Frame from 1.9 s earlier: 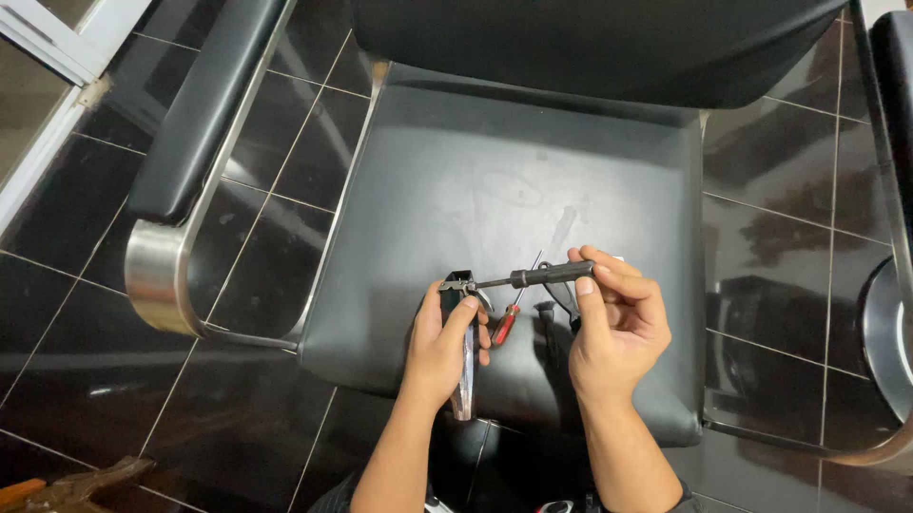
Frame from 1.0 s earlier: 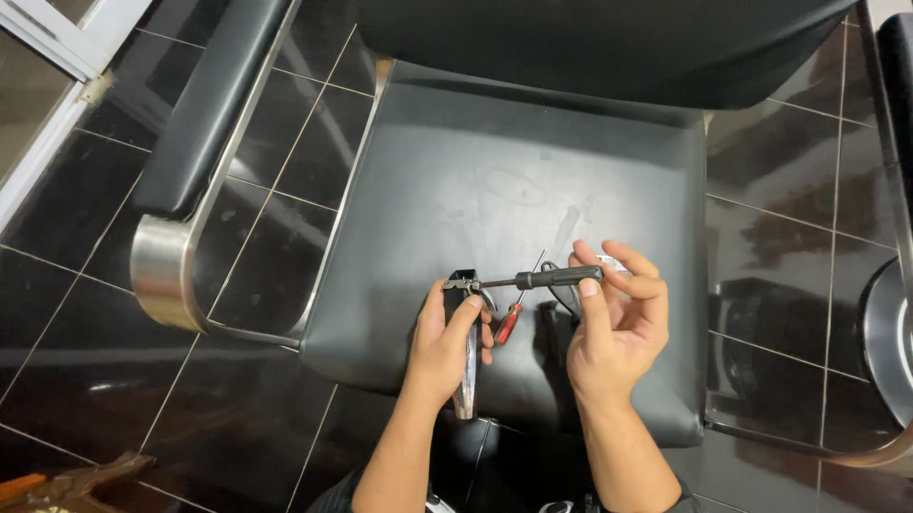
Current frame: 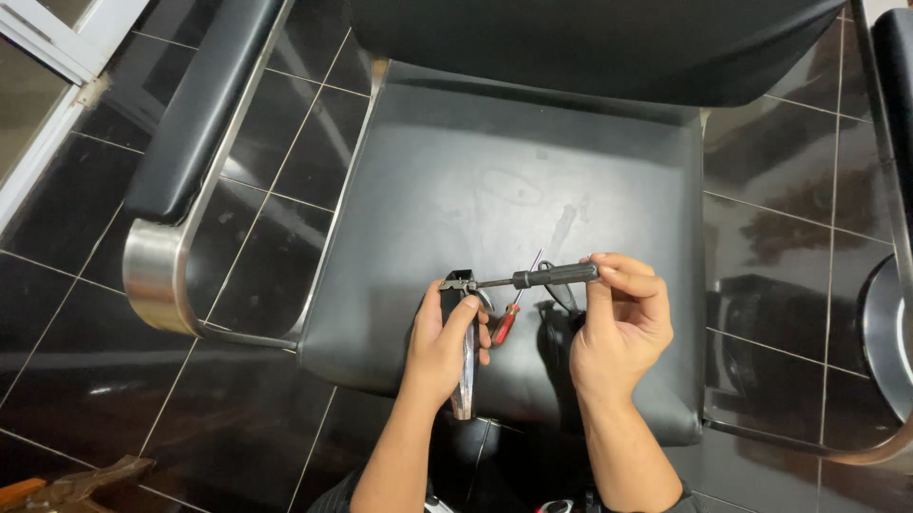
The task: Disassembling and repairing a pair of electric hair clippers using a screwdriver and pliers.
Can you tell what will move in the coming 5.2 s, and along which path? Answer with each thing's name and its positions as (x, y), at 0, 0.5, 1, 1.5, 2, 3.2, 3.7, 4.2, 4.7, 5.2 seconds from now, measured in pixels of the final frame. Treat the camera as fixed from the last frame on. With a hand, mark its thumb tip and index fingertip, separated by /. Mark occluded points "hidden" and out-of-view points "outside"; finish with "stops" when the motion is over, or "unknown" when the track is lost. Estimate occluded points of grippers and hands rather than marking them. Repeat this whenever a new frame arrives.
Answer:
right hand: (593, 272)/(605, 276) (582, 277)/(602, 277) (585, 277)/(603, 273) (586, 274)/(611, 254) (582, 277)/(599, 263) (585, 276)/(609, 256) (583, 275)/(599, 260) (590, 276)/(598, 262) (587, 275)/(606, 256) (572, 279)/(596, 268)

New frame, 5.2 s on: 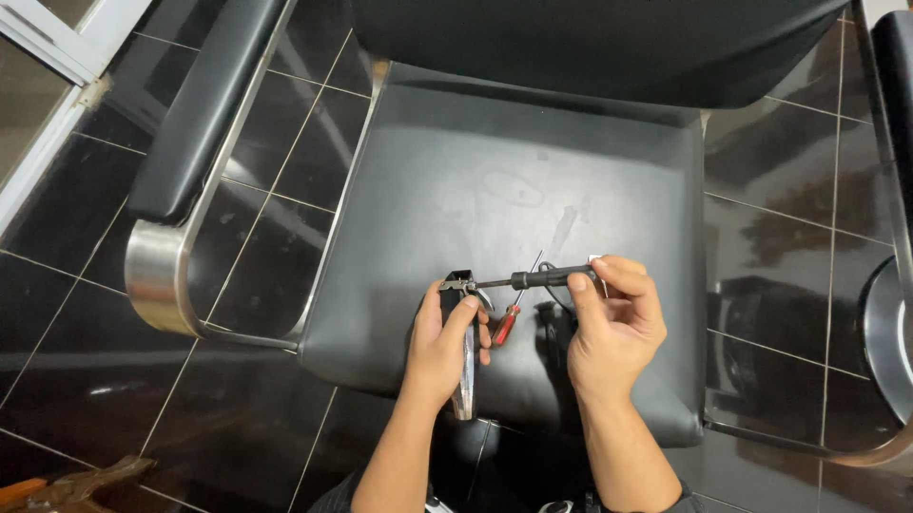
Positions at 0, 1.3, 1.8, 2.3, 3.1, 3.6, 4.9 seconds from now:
right hand: (573, 281)/(597, 270) (583, 275)/(617, 254) (574, 280)/(599, 271) (577, 278)/(604, 272) (592, 276)/(604, 262) (580, 274)/(600, 262) (581, 273)/(590, 249)

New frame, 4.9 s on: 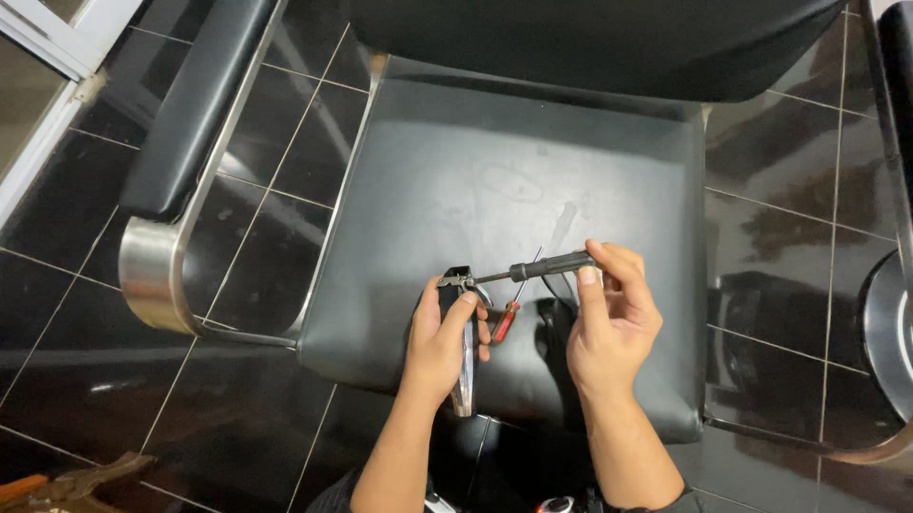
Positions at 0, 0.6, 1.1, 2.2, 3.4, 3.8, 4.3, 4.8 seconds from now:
black-handled screwdriver: (539, 268) (542, 274) (559, 271) (546, 301) (547, 298) (566, 291) (558, 283) (558, 283)
right hand: (582, 271)/(591, 246) (582, 271)/(593, 260) (607, 269)/(623, 253) (515, 295)/(517, 278) (525, 296)/(522, 275) (602, 260)/(611, 255) (585, 259)/(595, 257) (586, 262)/(596, 259)

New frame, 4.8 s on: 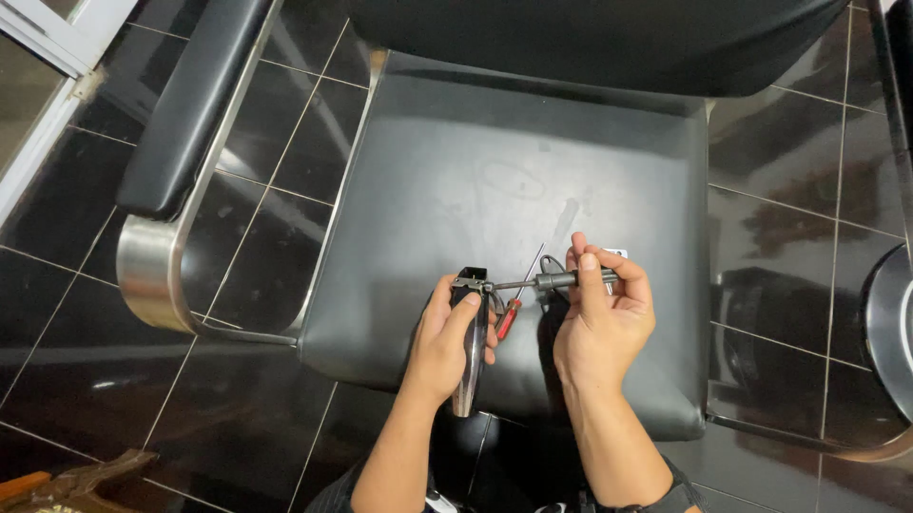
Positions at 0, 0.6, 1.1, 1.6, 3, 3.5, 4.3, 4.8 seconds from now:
black-handled screwdriver: (559, 281) (544, 274) (541, 275) (541, 271) stops
left hand: (473, 294)/(483, 283) (461, 289)/(474, 282) (460, 287)/(473, 283) (460, 288)/(473, 284) (461, 287)/(473, 281) (463, 289)/(473, 284) (462, 286)/(474, 283) (455, 284)/(471, 282)
right hand: (588, 259)/(598, 256) (584, 271)/(606, 233) (576, 269)/(603, 269) (578, 270)/(597, 258) (579, 270)/(600, 262) (586, 267)/(604, 251) (587, 268)/(606, 256) (576, 273)/(599, 261)

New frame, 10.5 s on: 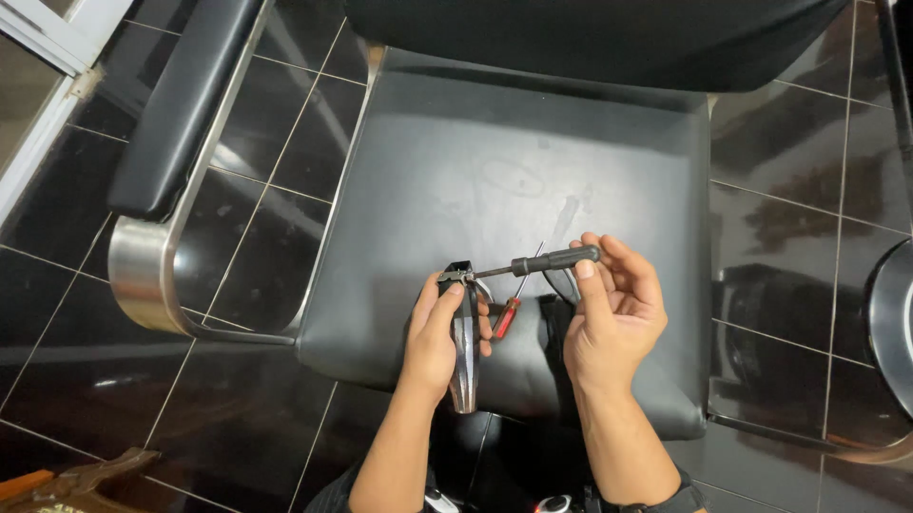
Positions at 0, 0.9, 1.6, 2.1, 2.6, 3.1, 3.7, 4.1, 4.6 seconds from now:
black-handled screwdriver: (541, 262) (541, 263) (543, 267) (573, 326) (536, 303) (536, 301) (532, 299) stops
left hand: (455, 285)/(470, 282) (456, 286)/(470, 281) (456, 286)/(471, 283) (465, 288)/(474, 280) (486, 299)/(483, 277) stops
right hand: (584, 265)/(608, 241) (586, 262)/(600, 256) (583, 263)/(604, 265) (620, 264)/(619, 257) (499, 291)/(497, 285) stops

